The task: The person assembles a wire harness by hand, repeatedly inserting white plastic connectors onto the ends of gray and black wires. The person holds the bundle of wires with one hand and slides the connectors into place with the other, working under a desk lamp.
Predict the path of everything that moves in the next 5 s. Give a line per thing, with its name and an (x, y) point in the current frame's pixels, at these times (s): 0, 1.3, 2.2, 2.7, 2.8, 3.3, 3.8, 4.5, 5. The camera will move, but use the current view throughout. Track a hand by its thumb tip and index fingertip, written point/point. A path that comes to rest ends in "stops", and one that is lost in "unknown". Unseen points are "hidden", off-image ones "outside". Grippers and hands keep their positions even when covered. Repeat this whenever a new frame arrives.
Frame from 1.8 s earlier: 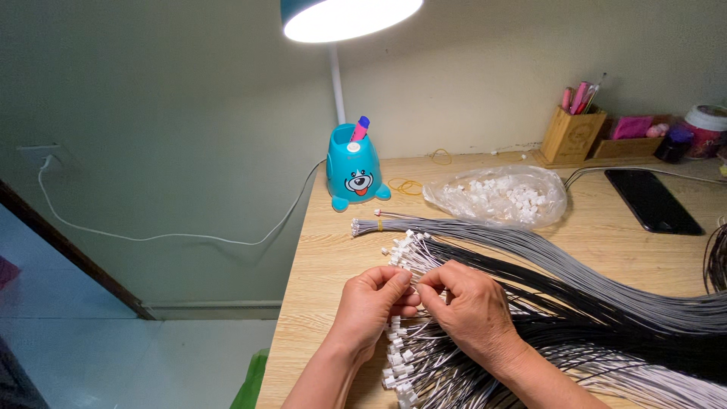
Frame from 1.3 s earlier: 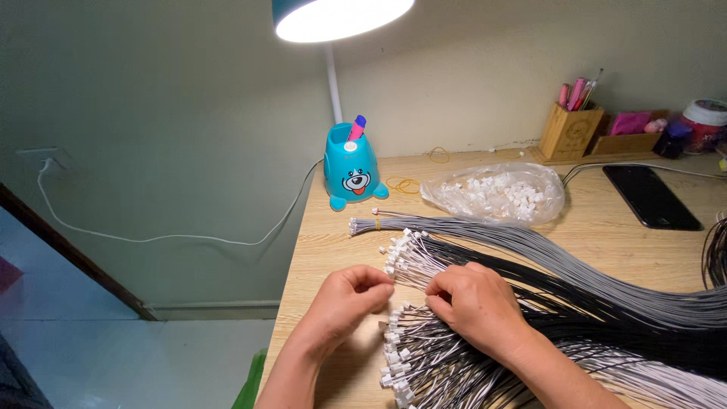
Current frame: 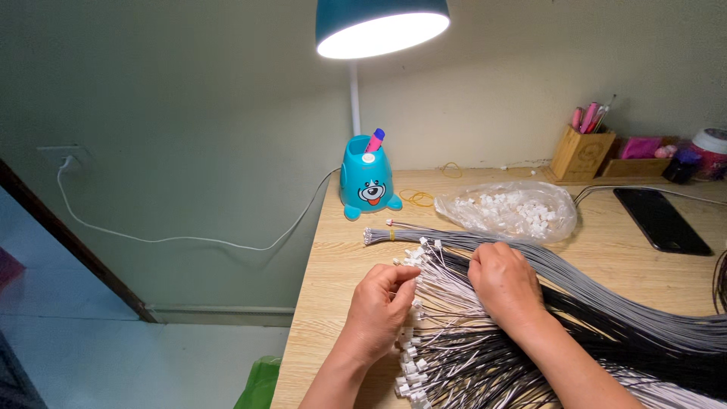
white connector with wire: (413, 276) (421, 288) (422, 290) (424, 291) (425, 292) (426, 294) (430, 297) (421, 317) hidden
thin black wire: (468, 270) (446, 294) (447, 299) (448, 300) (446, 299) (446, 300) (445, 304) (436, 320) hidden
left hand: (412, 280)/(421, 274) (419, 288)/(425, 284) (421, 290)/(426, 286) (422, 294)/(427, 286) (424, 294)/(428, 286) (426, 297)/(429, 290) (429, 299)/(432, 292) (399, 287)/(406, 272) (410, 296)/(407, 288)
right hand: (476, 263)/(480, 267) (451, 297)/(450, 300) (456, 301)/(456, 312) (456, 302)/(460, 311) (451, 301)/(452, 309) (453, 301)/(456, 314) (452, 303)/(456, 315) (440, 322)/(446, 332) (474, 273)/(465, 264)

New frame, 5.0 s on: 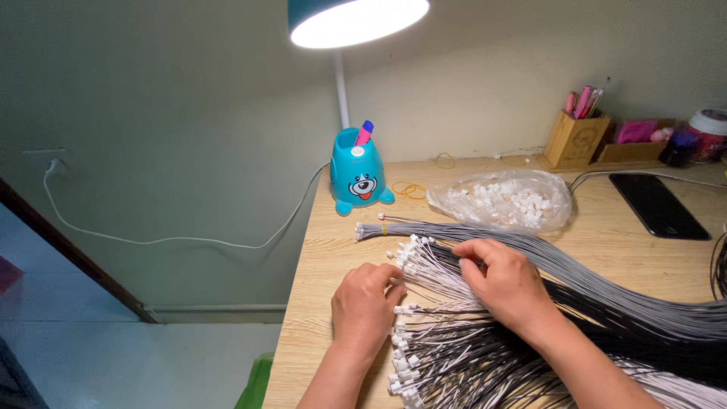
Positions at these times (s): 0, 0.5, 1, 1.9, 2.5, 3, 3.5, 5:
white connector with wire: (396, 281) (401, 272) (410, 277) (401, 276) (411, 278) (411, 273) (411, 277) (415, 281)
thin black wire: hidden hidden hidden (475, 251) (452, 251) (436, 271) (431, 278) (427, 285)
left hand: (402, 289)/(399, 281) (393, 286)/(394, 287) (411, 282)/(413, 275) (403, 282)/(408, 261) (411, 283)/(419, 268) (409, 278)/(414, 273) stops
right hand: (465, 262)/(456, 254) (465, 254)/(465, 267) (466, 263)/(467, 269) (479, 245)/(480, 255) (458, 251)/(454, 254) (440, 274)/(442, 278) (437, 280)/(441, 292) (437, 289)/(438, 296)

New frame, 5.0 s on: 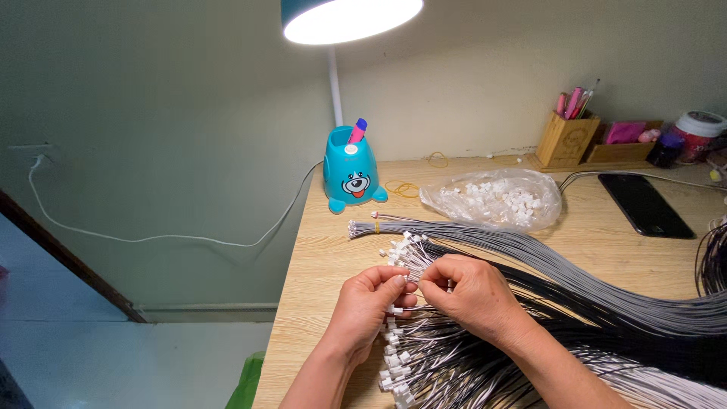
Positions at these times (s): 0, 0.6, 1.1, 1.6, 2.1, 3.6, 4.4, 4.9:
white connector with wire: (407, 278) (412, 297) (404, 303) hidden hidden hidden hidden hidden
thin black wire: (419, 282) (420, 300) hidden hidden hidden hidden hidden hidden
white connector with wire: hidden hidden (387, 283) (390, 281) (402, 272) (398, 276) stops
thin black wire: hidden hidden hidden hidden (442, 261) (424, 279) (423, 283) (415, 284)
left hand: (405, 278)/(408, 274) (408, 302)/(415, 295) (387, 289)/(392, 277) (384, 284)/(381, 283) (401, 275)/(404, 267) (398, 279)/(397, 271) stops
right hand: (429, 286)/(430, 293) (417, 301)/(425, 310) (430, 307)/(431, 299) (451, 261)/(450, 272) (445, 262)/(443, 270) (425, 281)/(430, 293) (429, 287)/(429, 293) (424, 288)/(425, 296)

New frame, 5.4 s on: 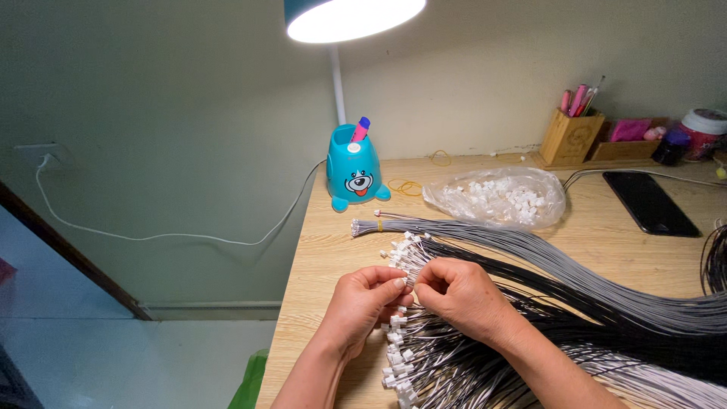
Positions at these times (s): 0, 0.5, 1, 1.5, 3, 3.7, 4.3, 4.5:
white connector with wire: (408, 281) (410, 305) hidden hidden hidden hidden hidden hidden
thin black wire: (416, 285) (433, 301) hidden hidden hidden hidden hidden hidden
white connector with wire: hidden hidden (387, 270) (397, 266) (406, 267) stops
thin black wire: hidden hidden hidden hidden (439, 262) (426, 274) stops
left hand: (405, 282)/(405, 277) (396, 313)/(408, 311) (392, 278)/(391, 265) (399, 269)/(397, 269) (405, 268)/(406, 265) (405, 272)/(408, 270) stops
right hand: (422, 290)/(423, 298) (439, 299)/(437, 302) (434, 283)/(439, 286) (432, 286)/(433, 291) (443, 262)/(444, 273) (434, 276)/(432, 280) (437, 281)/(435, 284) (437, 282)/(434, 284)

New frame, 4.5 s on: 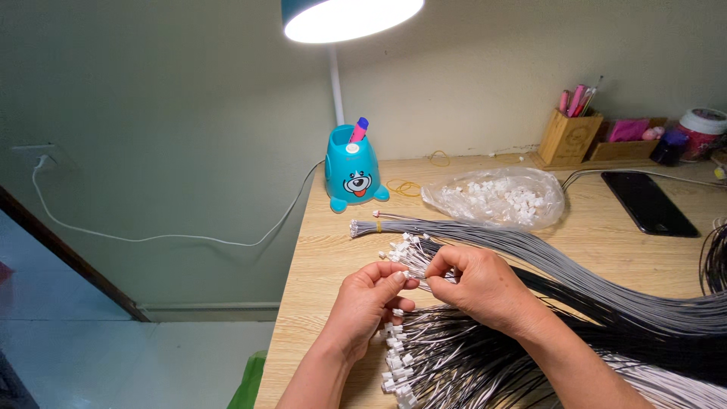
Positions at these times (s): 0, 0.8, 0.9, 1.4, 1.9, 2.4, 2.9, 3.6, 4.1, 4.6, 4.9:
right hand: (436, 284)/(433, 286) (429, 282)/(427, 285) (428, 284)/(426, 286) (423, 284)/(421, 289) (420, 284)/(421, 290) (418, 283)/(418, 292) (415, 278)/(417, 289) (419, 281)/(424, 293) (422, 278)/(423, 285) (419, 280)/(422, 290) (419, 282)/(421, 292)

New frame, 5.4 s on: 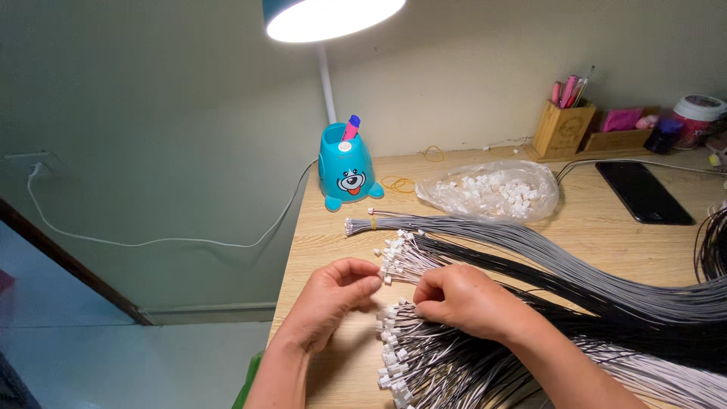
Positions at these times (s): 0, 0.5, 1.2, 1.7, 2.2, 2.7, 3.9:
white connector with wire: hidden (391, 276) (408, 265) (401, 267) (404, 271) (403, 273) (408, 278)
thin black wire: hidden hidden (439, 267) (440, 252) (422, 266) (419, 275) (414, 279)
left hand: (379, 282)/(377, 275) (389, 282)/(389, 280) (404, 268)/(409, 266) (396, 268)/(406, 264) (402, 269)/(405, 269) (401, 271)/(405, 270) (404, 276)/(408, 274)
right hand: (424, 311)/(419, 312) (451, 254)/(439, 251) (441, 267)/(445, 268) (445, 253)/(448, 262) (425, 268)/(426, 275) (422, 275)/(424, 283) (417, 280)/(418, 287)

